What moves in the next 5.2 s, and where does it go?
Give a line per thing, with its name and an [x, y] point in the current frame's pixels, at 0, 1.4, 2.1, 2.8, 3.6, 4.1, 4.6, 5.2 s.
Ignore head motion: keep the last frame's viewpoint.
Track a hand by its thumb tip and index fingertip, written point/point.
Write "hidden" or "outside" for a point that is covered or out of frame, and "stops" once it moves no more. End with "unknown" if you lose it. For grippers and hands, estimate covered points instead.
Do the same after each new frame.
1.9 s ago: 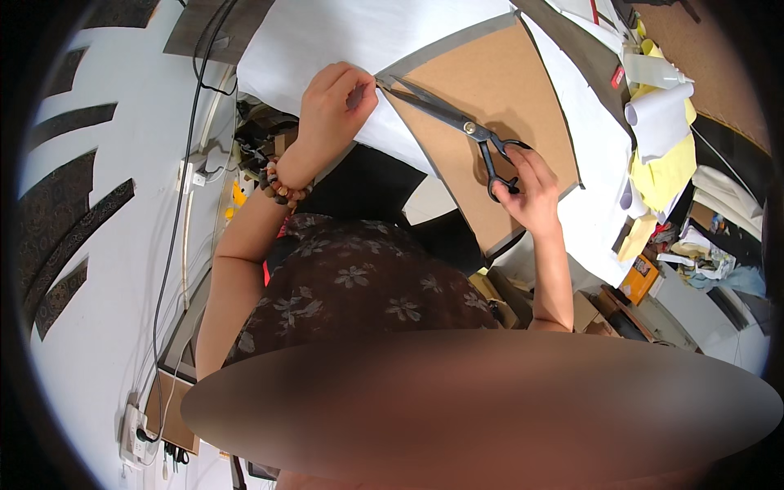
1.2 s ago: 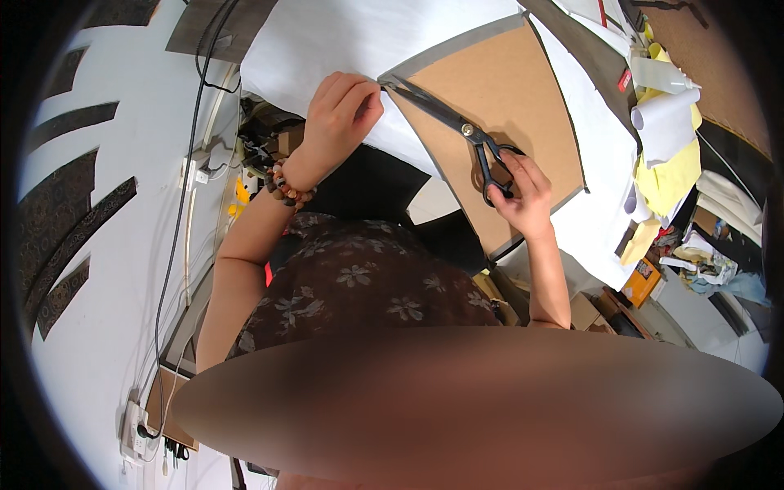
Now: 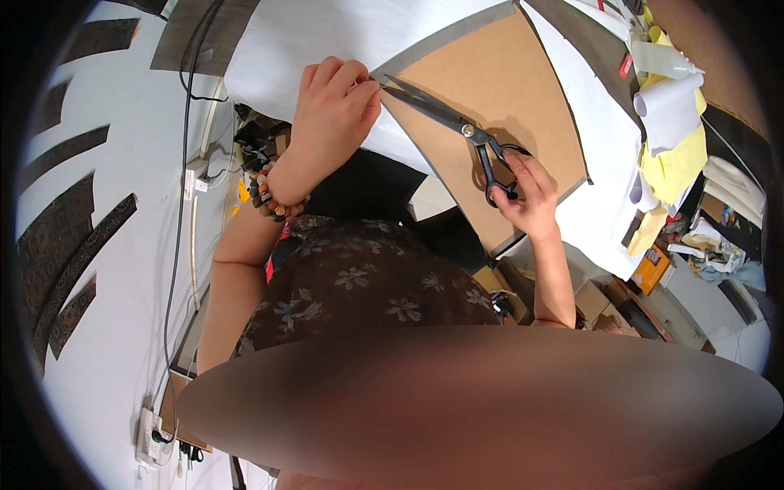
black tailor's scissors: [469, 131] [464, 128] [467, 120] [467, 117] [600, 113] stops
left hand: [373, 96]/[373, 90] [369, 103]/[371, 90] [370, 104]/[371, 91] [370, 104]/[371, 93] [355, 86]/[353, 78] [368, 132]/[367, 119] [377, 143]/[379, 133] [429, 154]/[432, 147]
right hand: [496, 184]/[505, 154] [494, 173]/[502, 144] [508, 159]/[508, 134] [507, 154]/[508, 130] [604, 152]/[612, 135] [386, 72]/[405, 60] [389, 70]/[403, 54] [562, 94]/[573, 89]

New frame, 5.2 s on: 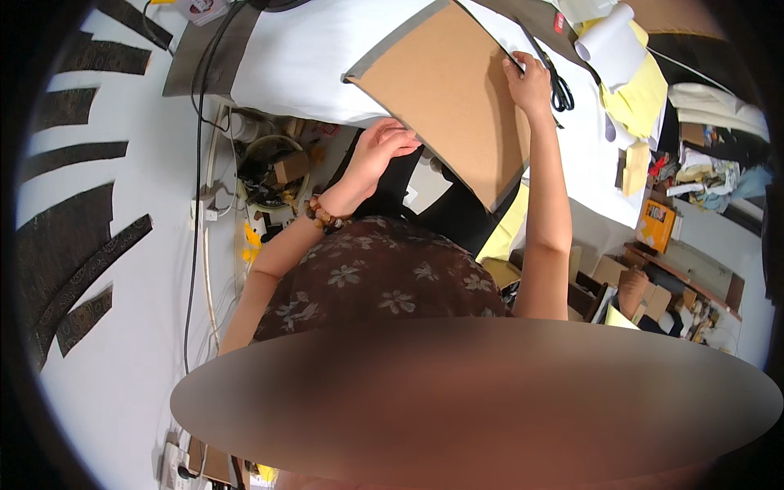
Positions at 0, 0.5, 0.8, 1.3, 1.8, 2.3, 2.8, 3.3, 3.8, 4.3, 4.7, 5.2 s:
brown cardboard panel with grey fabric: [451, 98] [468, 86] [510, 72] [604, 150] [637, 170] [641, 172] [643, 172] [644, 175] [642, 167] [648, 175] stops
left hand: [404, 130]/[407, 127] [468, 93]/[431, 55] [509, 105]/[480, 33] [633, 222]/[685, 165] [687, 167]/[633, 140] [683, 177]/[631, 140] [686, 186]/[634, 143] [685, 184]/[635, 145] [679, 181]/[636, 145] [673, 213]/[641, 158] [640, 208]/[636, 173] [641, 215]/[628, 170]
right hand: [508, 61]/[517, 55] [496, 73]/[511, 66] [539, 58]/[547, 44] [569, 111]/[587, 81] [626, 204]/[629, 189] [639, 171]/[670, 199] [637, 195]/[620, 189] [630, 195]/[628, 203] [632, 189]/[627, 195] [633, 182]/[629, 184] [637, 175]/[630, 169] [642, 168]/[634, 159]

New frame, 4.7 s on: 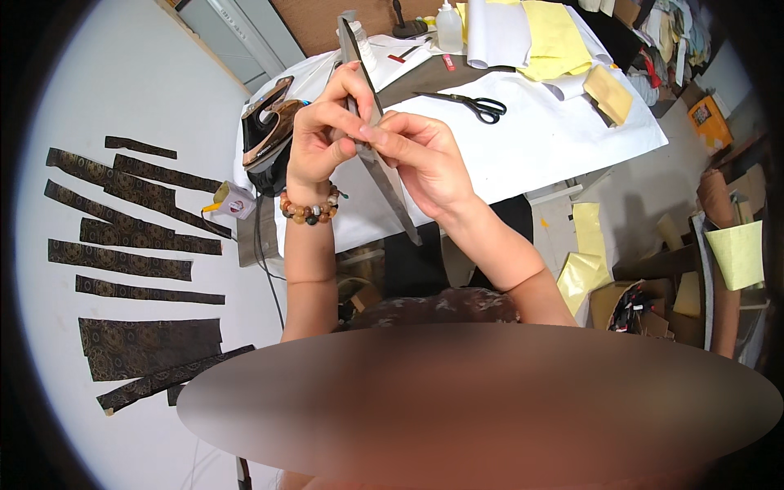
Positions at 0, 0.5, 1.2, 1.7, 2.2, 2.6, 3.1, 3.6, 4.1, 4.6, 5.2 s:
left hand: [357, 156]/[369, 138] [365, 156]/[373, 141] [357, 159]/[363, 141] [337, 166]/[338, 83] [334, 172]/[337, 89] [333, 171]/[336, 92] [331, 169]/[335, 96] [336, 172]/[341, 101] [341, 170]/[347, 110] [336, 173]/[348, 137] [315, 176]/[325, 147]
right hand: [376, 136]/[371, 139] [379, 127]/[371, 131] [383, 152]/[377, 145] [366, 135]/[360, 134] [371, 146]/[372, 145] [375, 123]/[366, 156] [373, 141]/[370, 140] [358, 144]/[357, 152] [369, 168]/[379, 159] [372, 175]/[373, 170] [361, 176]/[361, 171]

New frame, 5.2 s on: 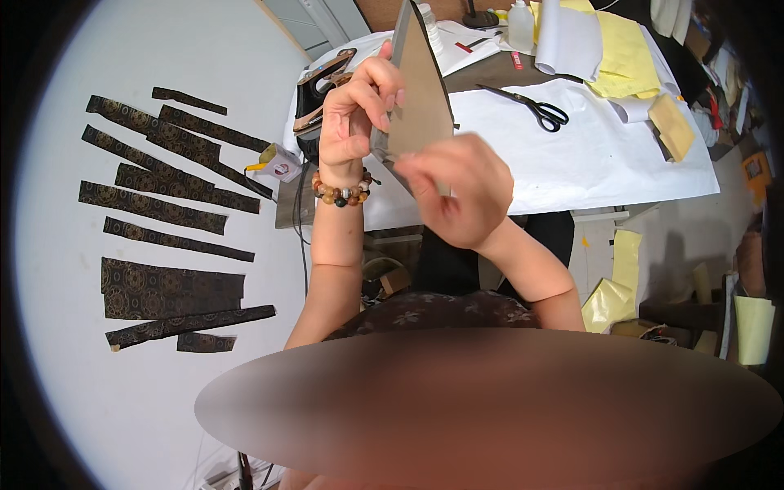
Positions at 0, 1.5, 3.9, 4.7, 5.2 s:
brown cardboard panel with grey fabric: [420, 108] [407, 127] [399, 132] [395, 133] [394, 138]
left hand: [361, 159]/[377, 130] [341, 156]/[326, 146] [339, 148]/[334, 143] [333, 150]/[323, 138] [328, 150]/[327, 138]
right hand: [409, 167]/[410, 162] [342, 140]/[336, 134] [352, 147]/[361, 132] [354, 142]/[351, 133] [356, 141]/[352, 132]

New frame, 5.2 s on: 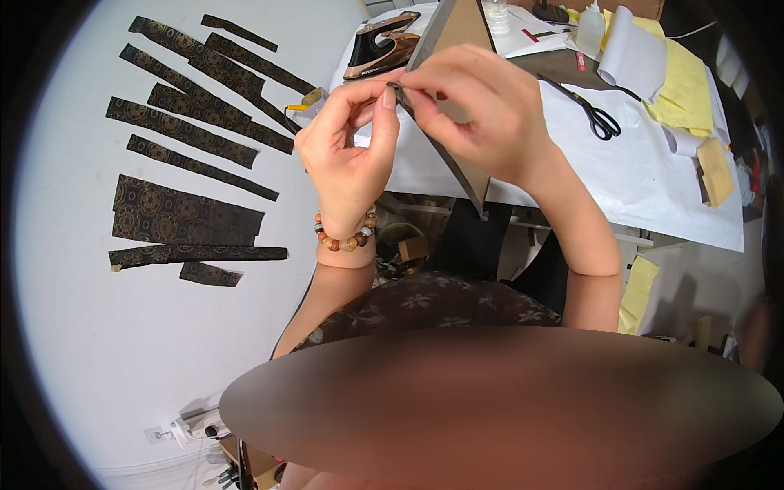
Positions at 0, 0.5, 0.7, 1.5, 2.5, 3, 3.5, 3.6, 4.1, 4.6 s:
left hand: [385, 95]/[387, 84] [398, 95]/[400, 81] [400, 95]/[400, 84] [405, 90]/[401, 81] [394, 95]/[394, 86] [403, 96]/[400, 89] [404, 106]/[383, 93] [400, 103]/[380, 93] [381, 104]/[375, 100] [379, 106]/[372, 97]
right hand: [418, 92]/[419, 81] [427, 101]/[410, 80] [423, 92]/[417, 78] [426, 93]/[418, 77] [429, 96]/[424, 87] [435, 92]/[434, 82] [417, 96]/[415, 93] [414, 98]/[412, 92] [407, 89]/[405, 80] [410, 103]/[400, 87]

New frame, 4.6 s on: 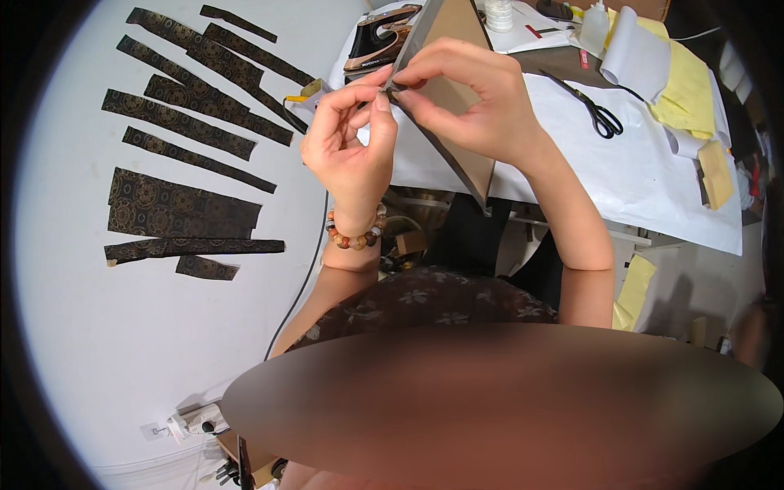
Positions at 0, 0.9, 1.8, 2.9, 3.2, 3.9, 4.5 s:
brown cardboard panel with grey fabric: [456, 92] [457, 92] [455, 90] [465, 94] [468, 98] [489, 68] [513, 72]
left hand: [382, 98]/[375, 88] [388, 98]/[380, 86] [380, 96]/[373, 84] [374, 99]/[375, 74] [404, 73]/[428, 53] [429, 78]/[455, 69] [397, 72]/[437, 75]
right hand: [415, 95]/[405, 78] [419, 93]/[413, 78] [409, 89]/[406, 76] [422, 93]/[417, 72] [437, 87]/[428, 80] [454, 62]/[460, 116] [425, 107]/[426, 112]

